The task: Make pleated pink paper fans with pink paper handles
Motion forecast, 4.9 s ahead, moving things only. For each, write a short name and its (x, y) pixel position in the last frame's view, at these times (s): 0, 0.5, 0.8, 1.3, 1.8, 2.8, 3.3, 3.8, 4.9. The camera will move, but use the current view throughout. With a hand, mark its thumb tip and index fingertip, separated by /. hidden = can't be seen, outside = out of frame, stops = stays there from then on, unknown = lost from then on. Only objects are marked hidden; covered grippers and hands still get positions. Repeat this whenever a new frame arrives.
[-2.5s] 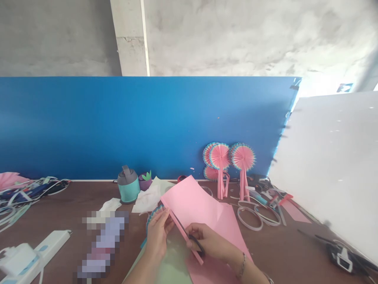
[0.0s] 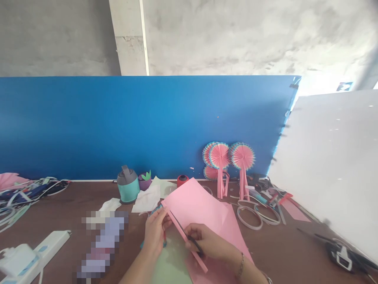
black-handled scissors: (189, 237) (189, 237) (190, 237) (189, 236) (189, 235) (201, 215) (207, 221) (212, 219) (212, 219)
pink paper sheet: (196, 210) (199, 213) (199, 213) (201, 214) (203, 215) (212, 226) stops
narrow pink paper strip: (185, 237) (187, 240) (187, 241) (189, 243) (190, 244) (185, 245) (180, 247) (145, 267) hidden
left hand: (169, 207)/(168, 210) (171, 208)/(171, 211) (172, 209)/(172, 213) (170, 208)/(169, 210) (171, 208)/(171, 212) (163, 205)/(161, 209) (170, 207)/(169, 214) (164, 218)/(165, 211) (155, 220)/(157, 217)
right hand: (187, 247)/(187, 242) (187, 248)/(187, 242) (186, 246)/(187, 240) (186, 249)/(188, 242) (186, 247)/(187, 242) (208, 225)/(205, 221) (214, 233)/(209, 220) (203, 252)/(194, 248) (238, 214)/(233, 208)

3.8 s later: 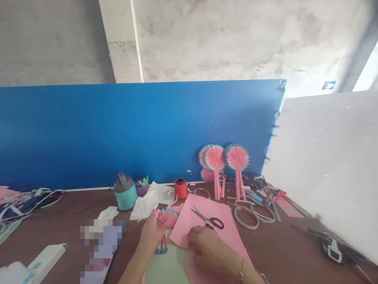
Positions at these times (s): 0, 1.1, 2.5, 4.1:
narrow pink paper strip: (145, 275) hidden (176, 232) (166, 224)
thin white tape roll: (246, 218) (250, 220) (183, 215) (189, 217)
left hand: (163, 224)/(163, 217) (154, 226)/(156, 223) (183, 228)/(185, 224) (171, 219)/(172, 224)
right hand: (203, 256)/(194, 253) (235, 215)/(231, 209) (184, 232)/(180, 229) (189, 224)/(188, 232)

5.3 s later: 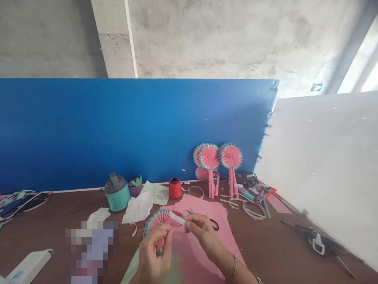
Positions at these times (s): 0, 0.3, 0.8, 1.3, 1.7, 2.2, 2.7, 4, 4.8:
narrow pink paper strip: (159, 244) (132, 232) (161, 229) (159, 219) (158, 212) (164, 221) (164, 223) (167, 226) (167, 226)
pleated pink fan with blue edge: (161, 225) (161, 225) (161, 225) (166, 229) (171, 210) (172, 212) (172, 213) (177, 215) (182, 215)
thin white tape roll: (179, 218) (203, 197) (209, 209) stops
piece of white tape: hidden (160, 212) (176, 226) (187, 224) (186, 223) (181, 230) (183, 230) (185, 231) (184, 236)
left hand: (169, 231)/(166, 239) (150, 219)/(140, 217) (170, 224)/(172, 215) (164, 227)/(162, 228) (165, 212)/(165, 217) (172, 219)/(171, 220) (174, 221)/(172, 227) (178, 222)/(176, 228) (181, 222)/(177, 220)
right hand: (184, 223)/(183, 231) (204, 205)/(199, 204) (184, 228)/(183, 234) (188, 224)/(187, 227) (187, 223)/(191, 229) (184, 226)/(186, 232) (185, 227)/(188, 234) (183, 224)/(190, 234) (181, 226)/(191, 238)

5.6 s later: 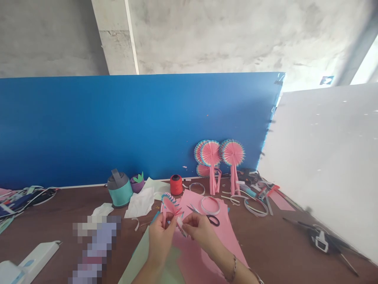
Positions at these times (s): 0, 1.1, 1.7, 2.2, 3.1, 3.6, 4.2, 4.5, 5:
narrow pink paper strip: (164, 220) (161, 217) (159, 215) (159, 217) (167, 221) (169, 221) (169, 222) (169, 222) (167, 245)
right hand: (185, 229)/(184, 227) (183, 214)/(185, 226) (185, 233)/(183, 227) (189, 219)/(188, 219) (184, 220)/(185, 229) (185, 220)/(185, 229) (185, 221)/(184, 228) (184, 220)/(184, 227) (182, 218)/(181, 216)

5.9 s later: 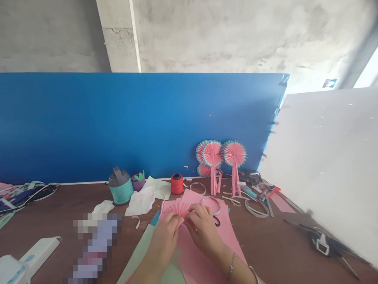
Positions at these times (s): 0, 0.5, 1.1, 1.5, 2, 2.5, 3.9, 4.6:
pleated pink fan with blue edge: (178, 211) (181, 214) (181, 215) stops
left hand: (177, 222)/(185, 223) (175, 226)/(180, 229) (174, 225)/(177, 229) (174, 228)/(174, 232) (173, 225)/(175, 228) (175, 227)/(179, 230) stops

